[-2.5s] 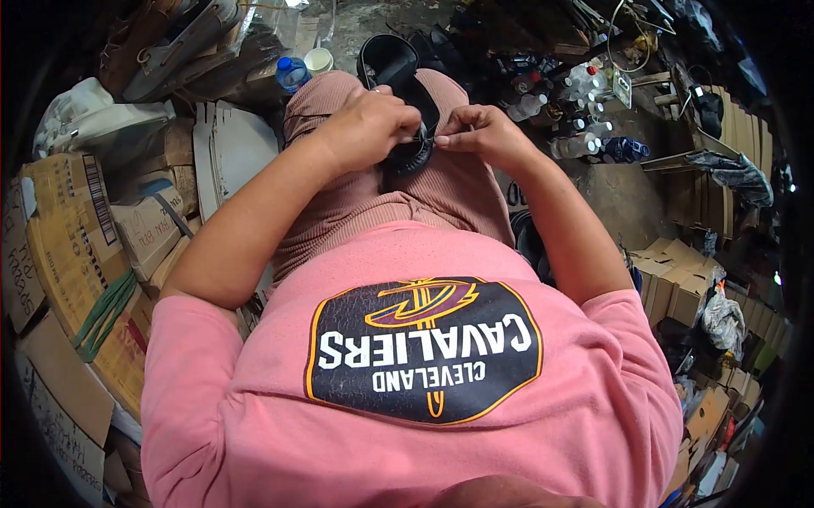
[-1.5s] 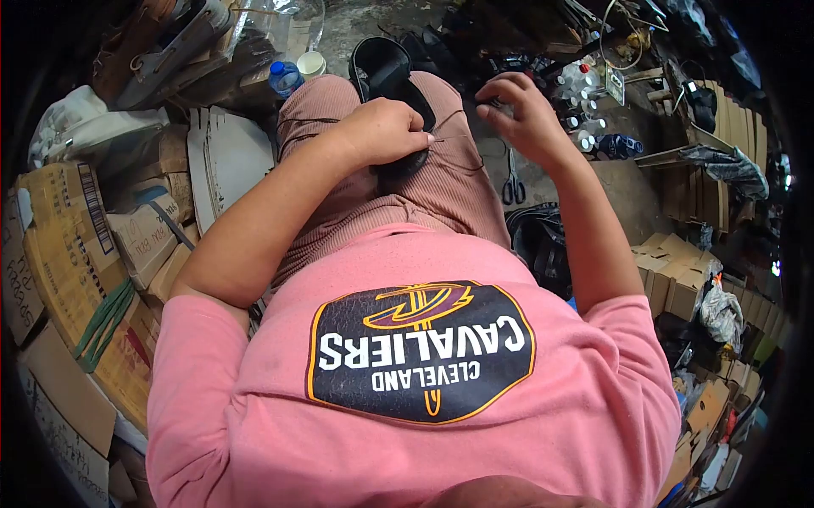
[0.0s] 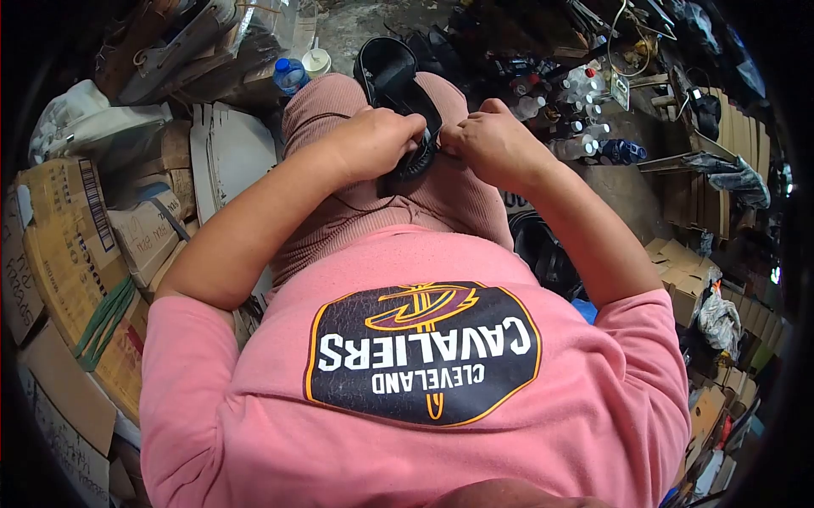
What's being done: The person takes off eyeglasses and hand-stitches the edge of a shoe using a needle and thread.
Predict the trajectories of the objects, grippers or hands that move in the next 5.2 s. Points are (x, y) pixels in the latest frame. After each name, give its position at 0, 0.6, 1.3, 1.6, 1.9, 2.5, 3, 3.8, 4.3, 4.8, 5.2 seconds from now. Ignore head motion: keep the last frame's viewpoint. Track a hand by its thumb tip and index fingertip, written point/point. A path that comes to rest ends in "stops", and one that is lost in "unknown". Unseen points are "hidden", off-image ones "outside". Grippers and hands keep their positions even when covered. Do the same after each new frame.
sewing needle with black thread: (434, 145) (510, 125) (459, 158) (439, 152) (439, 146) (437, 145) (440, 140) (433, 146) (426, 146) (423, 141) (405, 148)
left hand: (411, 143)/(414, 139) (405, 147)/(416, 145) (380, 152)/(379, 147) (117, 115)/(118, 98) (308, 118)/(332, 96) (323, 114)/(332, 97) (424, 143)/(424, 134) (414, 146)/(428, 142) (406, 152)/(426, 146) (411, 145)/(421, 124) (312, 148)/(300, 148)
right hand: (457, 152)/(457, 149) (547, 90)/(537, 99) (544, 166)/(534, 167) (590, 199)/(588, 193) (522, 171)/(518, 144) (492, 143)/(477, 134) (458, 145)/(451, 135) (446, 161)/(438, 149) (448, 146)/(430, 147) (437, 153)/(429, 146) (643, 159)/(634, 155)

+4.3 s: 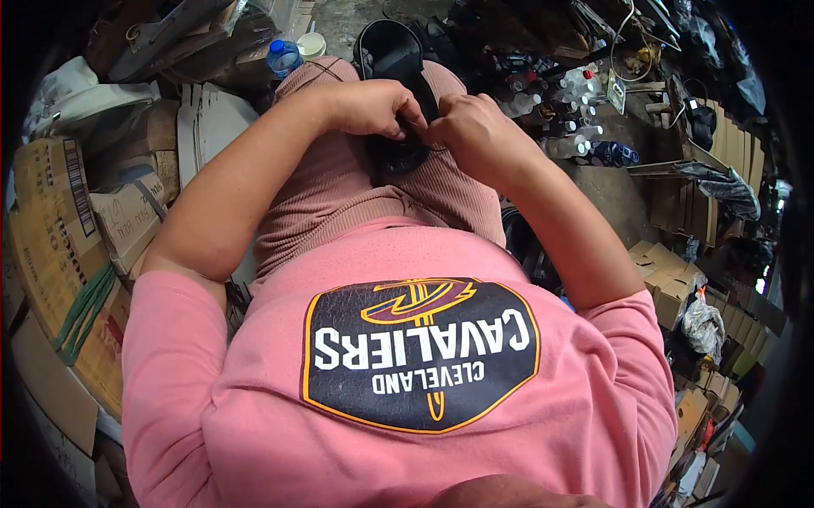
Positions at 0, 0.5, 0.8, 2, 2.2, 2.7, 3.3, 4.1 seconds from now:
black sandal: (396, 97) (394, 99) (396, 96) (396, 96) (393, 95) (360, 82) (424, 87) (406, 96)
sewing needle with black thread: (424, 135) (421, 130) (404, 135) (378, 121) (395, 125) (339, 135) hidden hidden
left hand: (402, 140)/(423, 135) (408, 133)/(420, 112) (305, 131)/(292, 130) (315, 51)/(303, 54) (369, 73)/(338, 59) (314, 64)/(298, 45) (387, 96)/(394, 79) (376, 142)/(376, 140)
right hand: (446, 136)/(428, 136) (434, 143)/(427, 135) (644, 163)/(635, 159) (517, 125)/(515, 99) (431, 126)/(423, 92) (395, 154)/(410, 150) (432, 141)/(446, 136) (437, 141)/(453, 141)

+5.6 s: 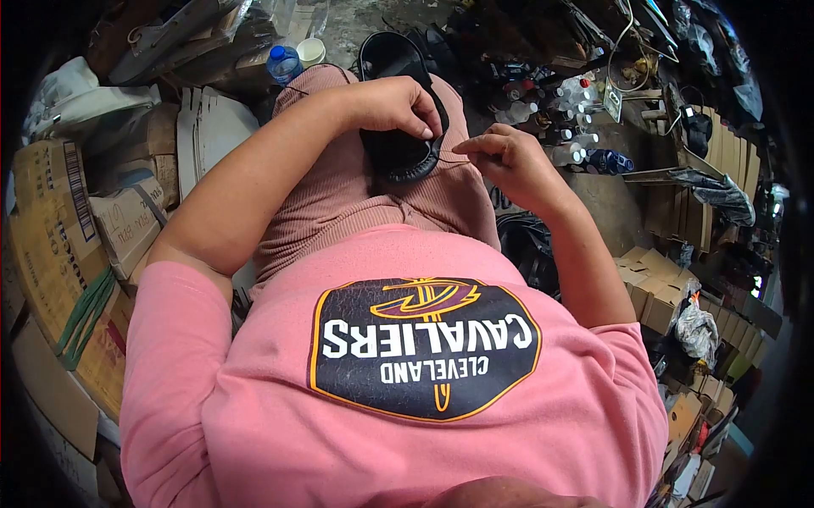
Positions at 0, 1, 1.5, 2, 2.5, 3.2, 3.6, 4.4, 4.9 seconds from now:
sewing needle with black thread: (450, 157) (437, 146) (436, 149) (428, 148) (350, 105) (393, 151) (408, 161) (380, 162) (394, 161)
left hand: (428, 140)/(435, 135) (425, 143)/(435, 137) (417, 148)/(436, 140) (411, 146)/(427, 130) (275, 95)/(295, 79) (368, 138)/(367, 130) (386, 157)/(385, 150) (346, 159)/(366, 150) (368, 164)/(388, 160)
right hand: (476, 160)/(460, 148) (465, 159)/(443, 149) (460, 157)/(443, 151) (439, 152)/(435, 148) (456, 176)/(437, 160) (462, 177)/(439, 161) (461, 179)/(438, 162) (453, 176)/(434, 166) (466, 182)/(442, 171)

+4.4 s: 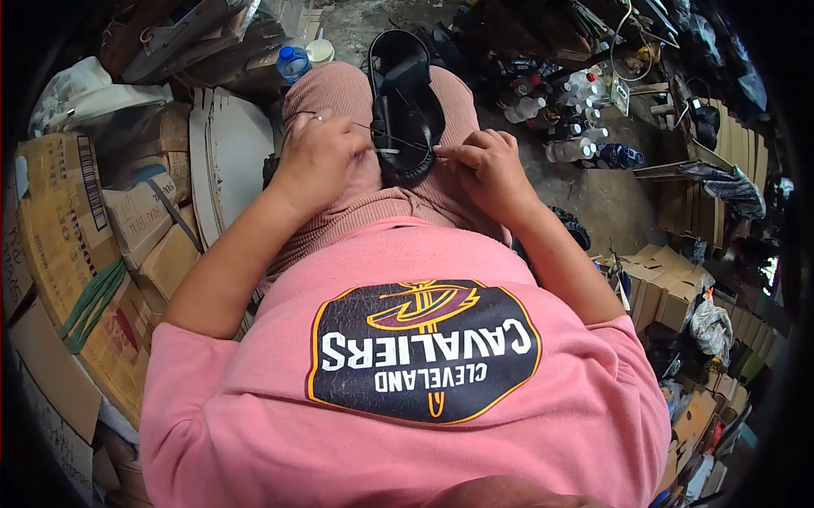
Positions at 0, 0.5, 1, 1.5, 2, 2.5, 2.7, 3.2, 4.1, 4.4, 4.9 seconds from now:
sewing needle with black thread: (387, 150) (401, 150) (419, 145) (422, 148) (422, 149) (401, 143) (421, 142) stops
left hand: (353, 148)/(373, 139) (376, 153)/(395, 148) (386, 145)/(402, 142) (392, 150)/(406, 146) (399, 158)/(406, 151) (379, 148)/(386, 143) (390, 142)/(400, 139) (393, 147)/(406, 143) (401, 152)/(404, 146) (394, 149)/(402, 144) (391, 153)/(400, 146)
right hand: (460, 164)/(441, 154) (473, 170)/(449, 159) (482, 154)/(449, 146) (471, 158)/(443, 149) (469, 161)/(444, 150) (463, 173)/(440, 154) (470, 165)/(443, 151) (475, 151)/(443, 145) (461, 164)/(441, 151) stops

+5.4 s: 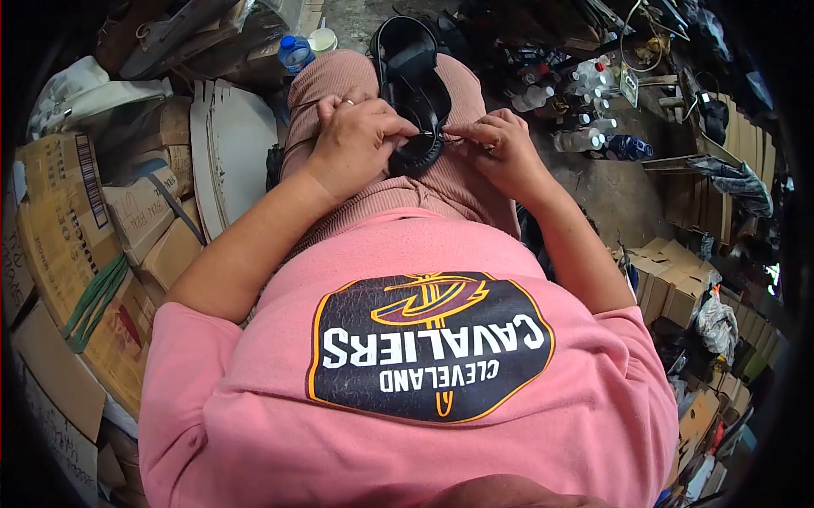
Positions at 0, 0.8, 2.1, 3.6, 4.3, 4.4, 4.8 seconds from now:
sewing needle with black thread: (429, 133) (434, 131) (447, 135) (465, 141) (450, 132) (450, 132) (444, 128)
left hand: (398, 138)/(412, 134) (421, 140)/(419, 130) (416, 130)/(421, 128) (393, 135)/(391, 137) (365, 113)/(389, 98) (390, 124)/(402, 114) (362, 102)/(361, 89)
right hand: (467, 150)/(448, 133) (454, 143)/(449, 126) (475, 137)/(469, 132) (559, 172)/(543, 166) (505, 153)/(497, 133) (472, 144)/(466, 138) (513, 136)/(501, 130)

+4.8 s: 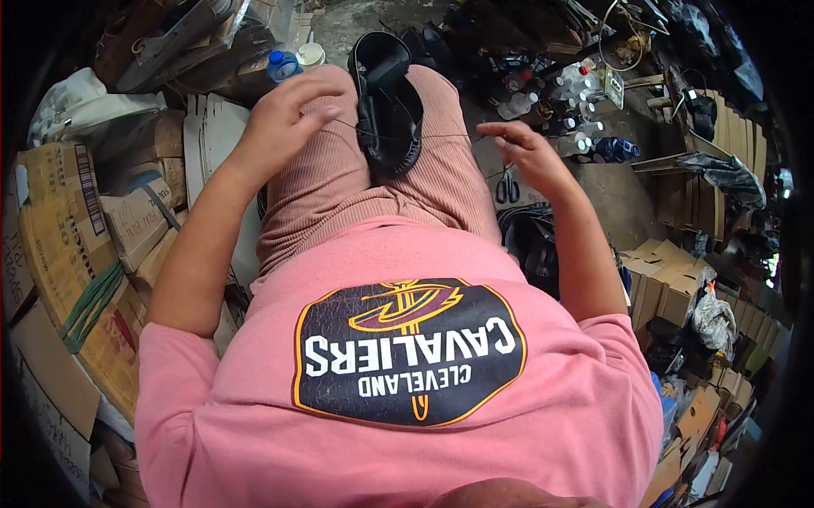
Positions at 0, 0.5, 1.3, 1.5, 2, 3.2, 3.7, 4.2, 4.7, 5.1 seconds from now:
black sandal: (387, 103) (386, 103) (386, 106) (388, 106) (388, 108) (386, 106) (385, 105) (359, 98) (409, 93) (412, 87)
sewing needle with black thread: (420, 137) (428, 136) (422, 142) (421, 142) (414, 138) (422, 146) (347, 136) (338, 147) hidden hidden
left hand: (339, 114)/(339, 103) (407, 137)/(410, 124) (401, 146)/(419, 139) (397, 150)/(418, 143) (401, 130)/(405, 109) (244, 119)/(250, 122) (361, 76)/(331, 66) (306, 61)/(298, 47) (373, 66)/(374, 38) (366, 120)/(368, 116)
right hand: (489, 142)/(478, 136) (451, 137)/(438, 130) (443, 154)/(426, 146) (441, 149)/(430, 148) (431, 147)/(423, 138) (562, 173)/(553, 180) (409, 137)/(407, 102) (389, 157)/(402, 155) (421, 146)/(437, 149) (434, 129)/(452, 133)

